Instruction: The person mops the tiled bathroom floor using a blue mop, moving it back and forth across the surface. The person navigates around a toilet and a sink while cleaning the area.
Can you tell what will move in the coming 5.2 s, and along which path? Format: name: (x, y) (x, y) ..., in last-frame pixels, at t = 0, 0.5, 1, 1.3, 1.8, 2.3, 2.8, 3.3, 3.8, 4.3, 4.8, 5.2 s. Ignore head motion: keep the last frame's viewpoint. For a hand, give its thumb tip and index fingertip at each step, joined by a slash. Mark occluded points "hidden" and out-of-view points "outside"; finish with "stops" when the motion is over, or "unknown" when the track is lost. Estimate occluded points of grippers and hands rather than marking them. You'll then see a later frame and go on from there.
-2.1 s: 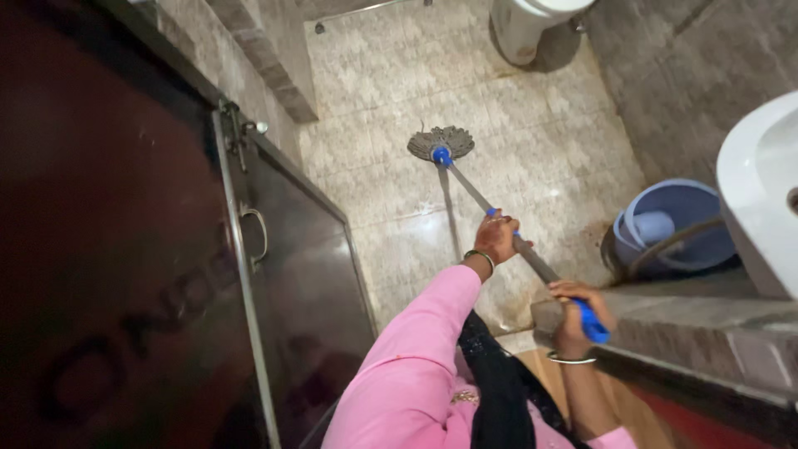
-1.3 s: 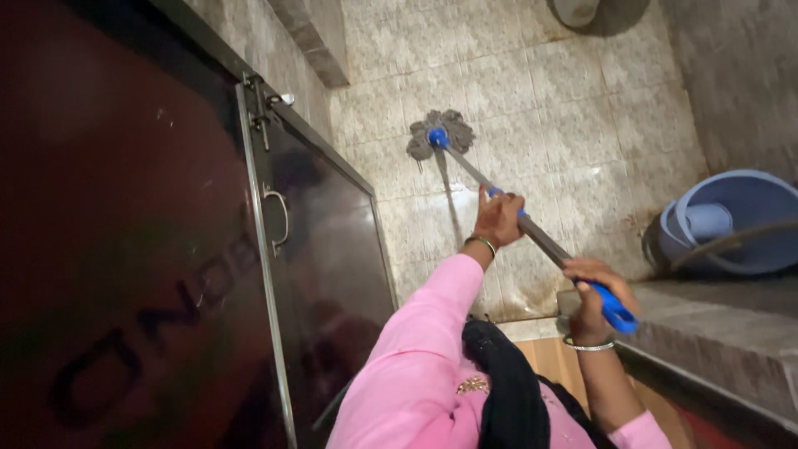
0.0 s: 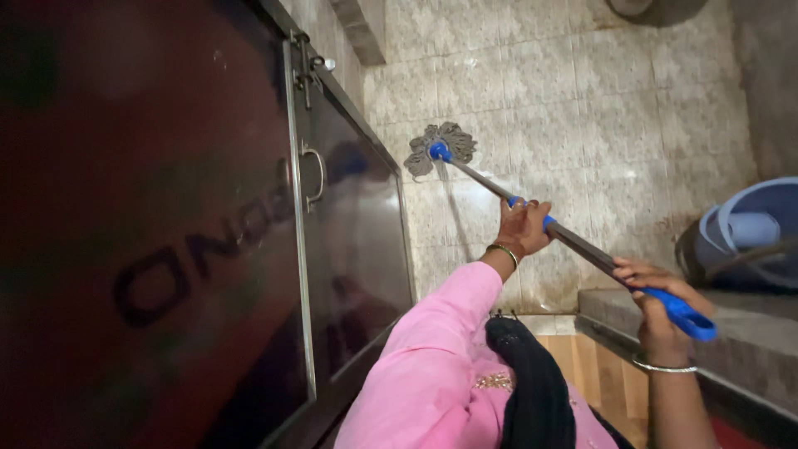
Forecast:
blue-handled string mop: (515, 203) (464, 151) (544, 236) (572, 232) (533, 135) (548, 204) (584, 233) (550, 143) (579, 237) (602, 262) (575, 157) (594, 232)
left hand: (554, 230)/(548, 211) (486, 177)/(482, 162) (592, 259)/(582, 251) (612, 262)/(611, 254) (554, 173)/(551, 150) (578, 249)/(571, 217) (617, 275)/(613, 253) (564, 180)/(567, 157) (606, 282)/(606, 256) (625, 312)/(634, 293) (584, 197)/(589, 176) (609, 279)/(610, 254)
right hand: (639, 292)/(632, 289) (531, 232)/(526, 220) (693, 360)/(684, 354) (713, 360)/(713, 360) (608, 218)/(606, 210) (635, 320)/(639, 309) (710, 358)/(709, 361) (605, 234)/(607, 222) (677, 377)/(677, 367) (732, 418)/(735, 412) (600, 261)/(607, 246) (660, 375)/(670, 359)

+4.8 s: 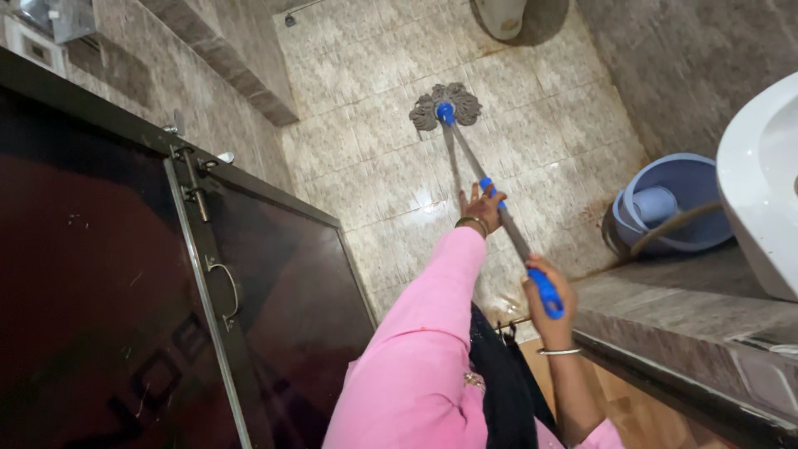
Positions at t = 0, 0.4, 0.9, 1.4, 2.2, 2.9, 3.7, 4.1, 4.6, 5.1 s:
blue-handled string mop: (487, 186) (522, 250) (578, 296) (566, 210) (585, 367) (600, 269) (516, 316) (452, 199) (470, 250) (481, 293)
left hand: (509, 215)/(508, 194) (551, 284)/(545, 261) (596, 332)/(609, 310) (565, 244)/(577, 222) (612, 411)/(607, 386) (597, 300)/(611, 279) (554, 342)/(545, 314) (473, 223)/(468, 204) (508, 273)/(496, 255) (528, 300)/(514, 292)
right hand: (529, 280)/(531, 266) (603, 375)/(606, 359) (668, 440)/(673, 435) (601, 307)/(607, 295) outside (630, 393)/(636, 388) outside (503, 293)/(500, 278) (560, 366)/(554, 351) (615, 411)/(605, 401)

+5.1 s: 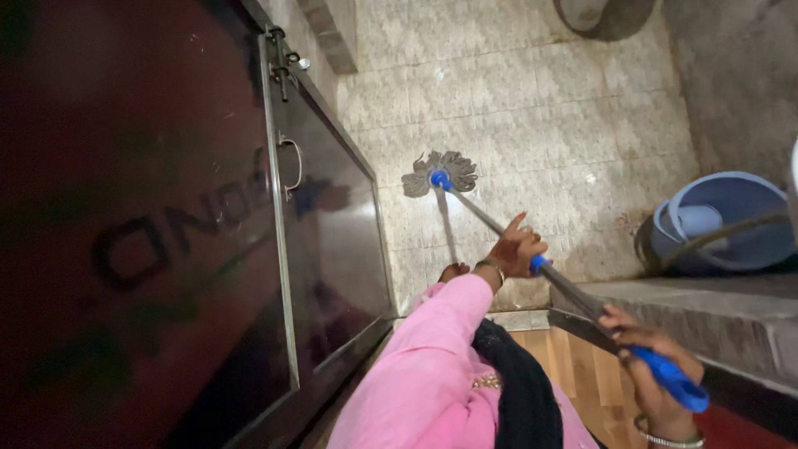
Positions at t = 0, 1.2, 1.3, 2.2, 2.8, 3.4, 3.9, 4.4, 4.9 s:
blue-handled string mop: (509, 238) (495, 239) (489, 235) (452, 177) (545, 248) (508, 138) (528, 213) (559, 240) (551, 142)
left hand: (550, 263)/(537, 254) (539, 258)/(525, 250) (529, 253)/(517, 247) (480, 212)/(467, 185) (565, 284)/(576, 249) (516, 171)/(517, 150) (550, 257)/(548, 225) (581, 290)/(583, 264) (552, 177)/(563, 159)
right hand: (624, 352)/(617, 340) (617, 342)/(607, 327) (606, 336)/(595, 323) (529, 265)/(522, 249) (658, 384)/(653, 372) (550, 217)/(549, 207) (585, 336)/(592, 323) (631, 366)/(635, 361) (569, 231)/(578, 219)

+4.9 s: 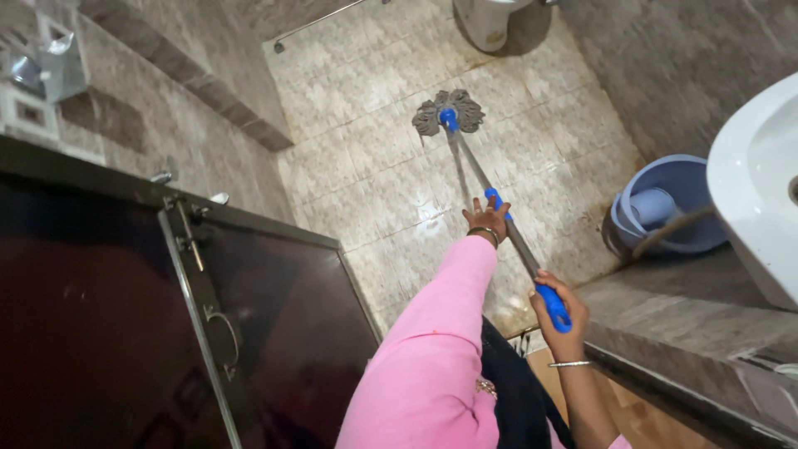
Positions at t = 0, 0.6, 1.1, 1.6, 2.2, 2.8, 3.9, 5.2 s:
blue-handled string mop: (494, 197) (547, 333) (556, 311) (544, 218) (585, 351) (589, 239) (530, 309) (497, 341)
left hand: (507, 220)/(512, 200) (581, 374)/(582, 340) (577, 352)/(581, 330) (554, 256)/(556, 227) (601, 387)/(606, 367) (585, 277)/(594, 260) (556, 345)/(547, 319) (547, 364)/(528, 345)
right hand: (535, 294)/(540, 281) outside outside (579, 328)/(590, 318) outside (610, 345)/(621, 339) outside outside

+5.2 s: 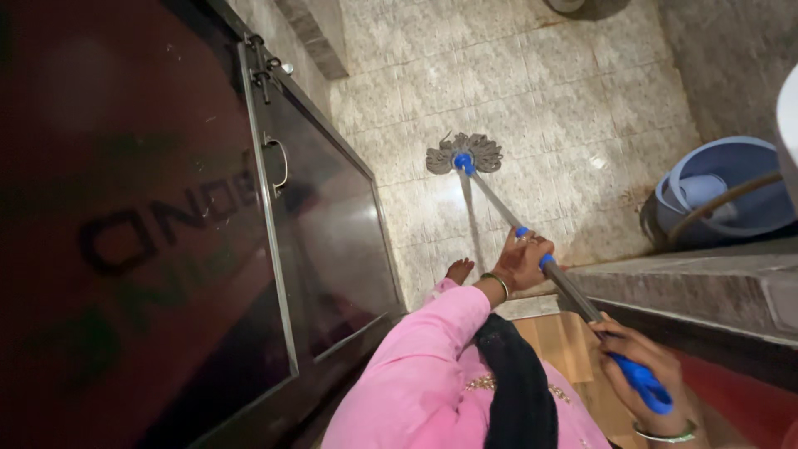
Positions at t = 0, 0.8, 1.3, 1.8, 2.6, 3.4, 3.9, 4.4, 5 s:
blue-handled string mop: (522, 233) (484, 147) (505, 246) (482, 187) (490, 208) (497, 161) (486, 180) (537, 244) (507, 132)
left hand: (564, 272)/(548, 257) (509, 182)/(501, 165) (552, 276)/(527, 264) (522, 211)/(507, 206) (532, 233)/(516, 224) (524, 190)/(522, 184) (517, 214)/(506, 195) (570, 283)/(569, 268) (522, 171)/(522, 157)
right hand: (609, 360)/(605, 346) (519, 236)/(517, 229) (608, 369)/(603, 361) (565, 268)/(563, 262) (594, 284)/(591, 287) (600, 223)/(600, 224) (557, 267)/(558, 266) (642, 367)/(635, 375) (554, 211)/(558, 207)

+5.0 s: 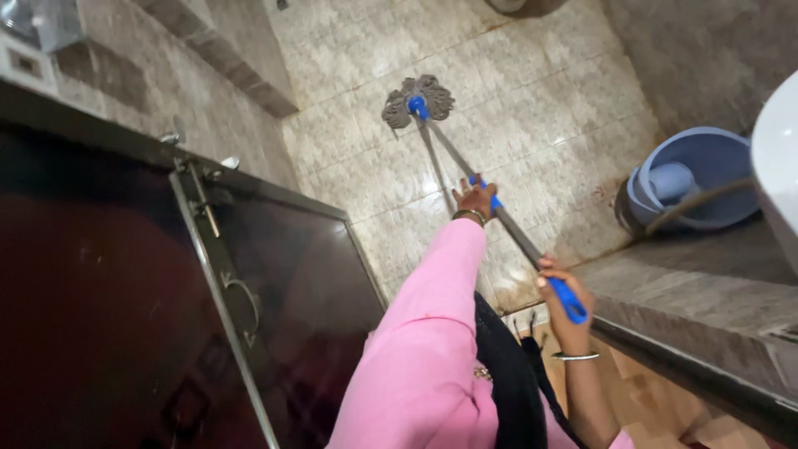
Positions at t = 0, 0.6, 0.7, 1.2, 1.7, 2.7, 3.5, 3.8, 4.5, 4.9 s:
blue-handled string mop: (476, 182) (550, 295) (566, 317) (589, 265) (573, 215) (631, 275) (605, 302) (569, 347) (542, 175) (543, 256)
left hand: (498, 209)/(494, 194) (569, 320)/(575, 306) (588, 346)/(593, 331) (602, 293)/(609, 282) (577, 259)/(580, 223) (624, 302)/(637, 289) (617, 329)/(624, 319) (579, 391)/(592, 362) (554, 210)/(555, 183) (560, 281)/(558, 254)
right hand: (543, 279)/(546, 273) outside outside (683, 415)/(681, 415) (616, 339)/(623, 333) (681, 423)/(683, 418) outside outside (585, 286)/(589, 279) (613, 399)/(617, 392)

